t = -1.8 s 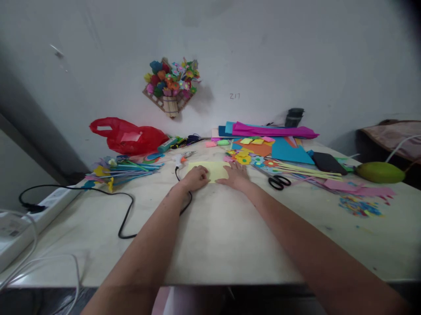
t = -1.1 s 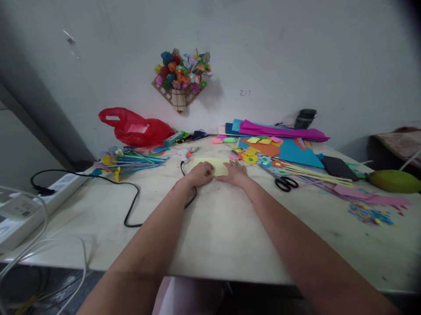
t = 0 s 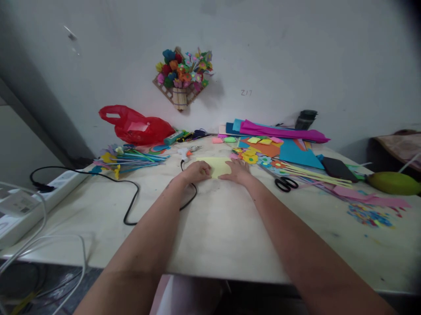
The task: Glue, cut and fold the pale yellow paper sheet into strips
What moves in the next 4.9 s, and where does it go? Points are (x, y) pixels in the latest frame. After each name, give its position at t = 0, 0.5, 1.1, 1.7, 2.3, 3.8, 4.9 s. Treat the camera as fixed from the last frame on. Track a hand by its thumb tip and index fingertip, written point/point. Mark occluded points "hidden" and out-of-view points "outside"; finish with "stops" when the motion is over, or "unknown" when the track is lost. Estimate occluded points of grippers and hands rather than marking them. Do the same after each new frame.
left hand: (209, 177)/(208, 176) (209, 176)/(207, 177) (209, 176)/(207, 177) (204, 176)/(203, 176) (201, 175)/(199, 177) (199, 176)/(196, 174) (197, 176)/(194, 159)

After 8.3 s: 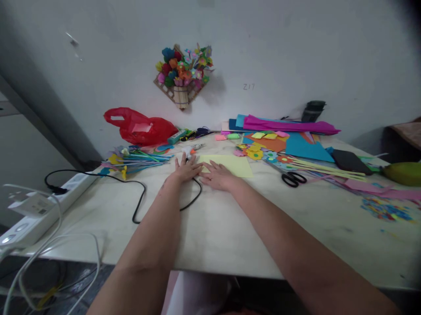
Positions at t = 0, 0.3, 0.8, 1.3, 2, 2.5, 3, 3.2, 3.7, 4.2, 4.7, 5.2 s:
pale yellow paper sheet: (217, 162) (217, 163) (216, 164) (220, 164) (225, 163) (226, 163) (225, 163) (226, 163) (226, 162) (227, 162) (224, 161) (223, 163)
right hand: (200, 180)/(199, 174) (200, 182)/(200, 173) (222, 183)/(217, 176) (242, 182)/(235, 176) (246, 182)/(240, 175) (252, 177)/(246, 171) (249, 175)/(248, 176) stops

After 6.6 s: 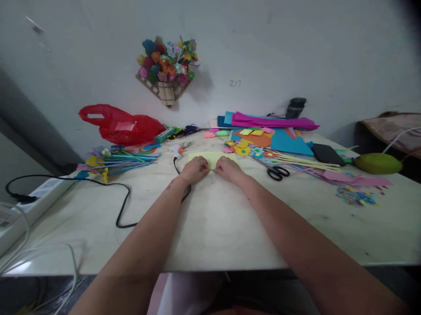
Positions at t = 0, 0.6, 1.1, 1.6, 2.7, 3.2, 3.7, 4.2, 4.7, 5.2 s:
left hand: (208, 170)/(207, 172) (207, 169)/(206, 171) (207, 169)/(205, 170) (208, 169)/(204, 170) (214, 170)/(214, 164) (213, 170)/(214, 164) (212, 169)/(214, 166) (213, 171)/(222, 169) (223, 177)/(219, 168) (225, 178)/(224, 167)
right hand: (214, 170)/(218, 171) (213, 169)/(218, 171) (212, 170)/(218, 172) (215, 172)/(220, 173) (220, 170)/(224, 171) (225, 171)/(226, 171) (224, 170)/(227, 169) (227, 169)/(229, 170) (226, 170)/(226, 170) (229, 168)/(230, 169)

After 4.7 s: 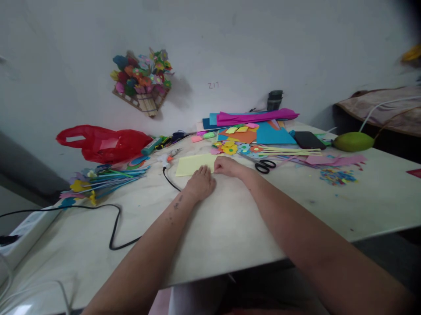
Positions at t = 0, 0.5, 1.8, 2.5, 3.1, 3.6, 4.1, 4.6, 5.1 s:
left hand: (214, 180)/(210, 170) (216, 180)/(214, 169) (217, 179)/(216, 171) (218, 179)/(218, 170) (220, 179)/(218, 170) (224, 179)/(222, 171) stops
right hand: (216, 171)/(216, 171) (219, 169)/(220, 170) (222, 169)/(222, 169) (225, 169)/(226, 171) (226, 169)/(230, 169) (227, 168)/(231, 169) (226, 168)/(235, 156) (227, 168)/(236, 155) (219, 168)/(225, 155)

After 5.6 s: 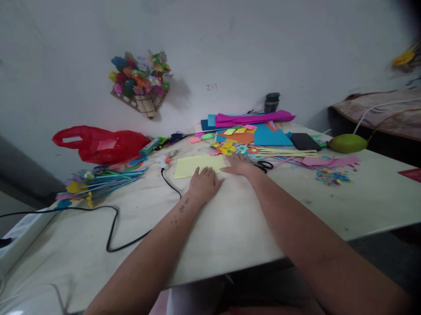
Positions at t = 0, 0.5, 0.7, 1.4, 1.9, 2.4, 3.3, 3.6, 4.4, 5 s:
pale yellow paper sheet: (201, 164) (201, 164) (200, 164) (203, 163) (197, 166) (197, 168) (195, 169) stops
left hand: (222, 180)/(217, 174) (215, 179)/(205, 177) (215, 180)/(206, 177) (198, 175)/(196, 172) (188, 178)/(187, 178) (193, 180)/(190, 178) (190, 180)/(186, 181) (190, 180)/(187, 182) (185, 181)/(180, 183) (185, 181)/(179, 184)
right hand: (221, 169)/(226, 155) (223, 169)/(228, 155) (223, 168)/(226, 155) (204, 178)/(199, 169) (203, 176)/(201, 175) (207, 175)/(207, 177) (199, 176)/(203, 178) (198, 177)/(203, 177) (198, 177)/(199, 169) (194, 183)/(189, 180)

